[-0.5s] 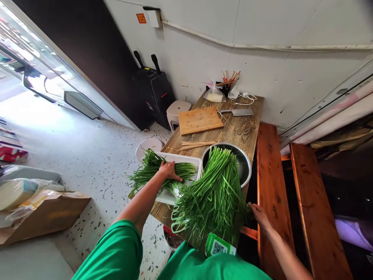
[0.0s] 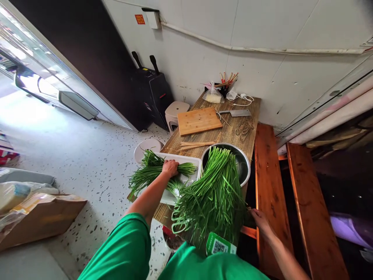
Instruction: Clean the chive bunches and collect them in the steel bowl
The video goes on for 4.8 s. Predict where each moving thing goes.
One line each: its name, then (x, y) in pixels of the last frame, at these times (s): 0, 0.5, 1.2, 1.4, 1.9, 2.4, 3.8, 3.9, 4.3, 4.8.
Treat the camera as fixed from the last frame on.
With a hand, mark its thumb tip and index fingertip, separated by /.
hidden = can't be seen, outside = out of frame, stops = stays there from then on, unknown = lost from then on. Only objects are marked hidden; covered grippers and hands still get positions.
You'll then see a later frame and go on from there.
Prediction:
loose chive bunch: (161, 170) (138, 175) outside outside outside outside outside outside outside outside
left hand: (178, 172)/(178, 168) (150, 178)/(151, 174) outside outside outside outside outside outside outside outside
right hand: (248, 207)/(250, 217) (235, 252)/(240, 267) outside outside outside outside outside outside outside outside

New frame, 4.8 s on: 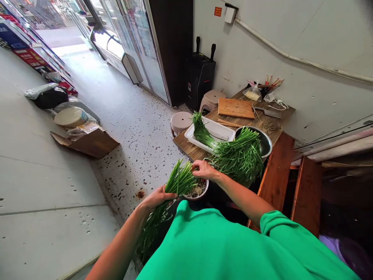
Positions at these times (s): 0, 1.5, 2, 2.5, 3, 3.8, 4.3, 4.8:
loose chive bunch: (167, 199) (167, 201) (167, 197) (169, 197) (170, 197) (158, 188) (166, 187) (167, 186)
left hand: (179, 197)/(177, 196) (177, 197)/(176, 201) (170, 188)/(179, 196) (173, 201)/(176, 206) (176, 202)/(176, 206) (160, 186)/(167, 171) (167, 184)/(175, 174) (169, 184)/(175, 173)
right hand: (194, 174)/(191, 174) (202, 163)/(204, 171) (196, 177)/(194, 171) (188, 168)/(189, 166) (196, 148)/(196, 153) (208, 152)/(205, 155) (194, 160)/(194, 161) (192, 156)/(192, 160)

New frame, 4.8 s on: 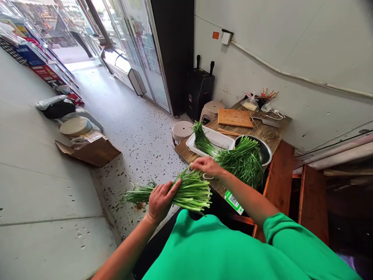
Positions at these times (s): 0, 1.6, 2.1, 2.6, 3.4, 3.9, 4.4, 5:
loose chive bunch: (171, 193) (251, 126) (252, 148) (245, 146) hidden hidden hidden hidden
tight chive bundle: (202, 142) (202, 142) (202, 142) (202, 142) (202, 136) (202, 134) (194, 112) (192, 166)
clear plastic wrap strip: hidden hidden hidden hidden (216, 147) (219, 144) (227, 128) (206, 132)
left hand: (173, 191)/(179, 180) (251, 129)/(253, 117) (264, 142)/(261, 137) (267, 135)/(260, 130) (210, 145)/(218, 141) (212, 133)/(214, 134) (211, 118)/(211, 117) (202, 159)/(198, 157)
right hand: (195, 163)/(195, 167) (272, 162)/(264, 167) (274, 159)/(269, 161) (266, 156)/(264, 161) (263, 157)/(261, 162) (263, 156)/(262, 161) (268, 158)/(269, 160) unknown

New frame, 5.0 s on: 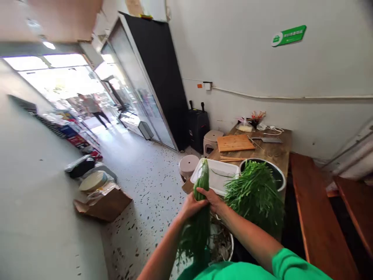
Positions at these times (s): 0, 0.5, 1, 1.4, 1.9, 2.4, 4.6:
tight chive bundle: (200, 208) (193, 224) (194, 235) (195, 221) (191, 222) (176, 234) outside
clear plastic wrap strip: (204, 171) (188, 181) (190, 188) (196, 191) (184, 190) (166, 190) (197, 249)
left hand: (205, 202)/(202, 199) (187, 221)/(191, 199) (199, 237)/(198, 224) (202, 227)/(191, 208) (194, 227)/(184, 209) (172, 240)/(181, 234) outside

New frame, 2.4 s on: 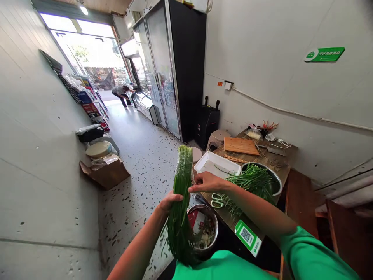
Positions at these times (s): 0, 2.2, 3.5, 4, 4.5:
tight chive bundle: (180, 202) (137, 252) (157, 195) (166, 219) (164, 230)
clear plastic wrap strip: (185, 160) (203, 210) (183, 169) (193, 174) (181, 174)
left hand: (184, 199)/(189, 199) (139, 266)/(155, 245) (161, 203)/(164, 185) (169, 234)/(168, 225) (162, 238)/(178, 221)
right hand: (190, 191)/(200, 188) (260, 143)/(265, 151) (210, 185)/(211, 177) (203, 161)/(203, 166) (191, 158)/(193, 160)

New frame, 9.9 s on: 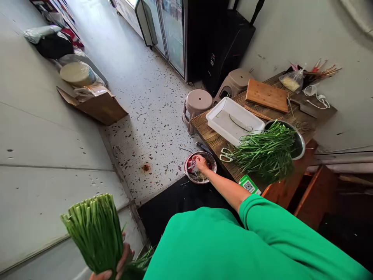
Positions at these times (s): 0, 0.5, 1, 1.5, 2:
tight chive bundle: hidden hidden (173, 160) (224, 106) (229, 109)

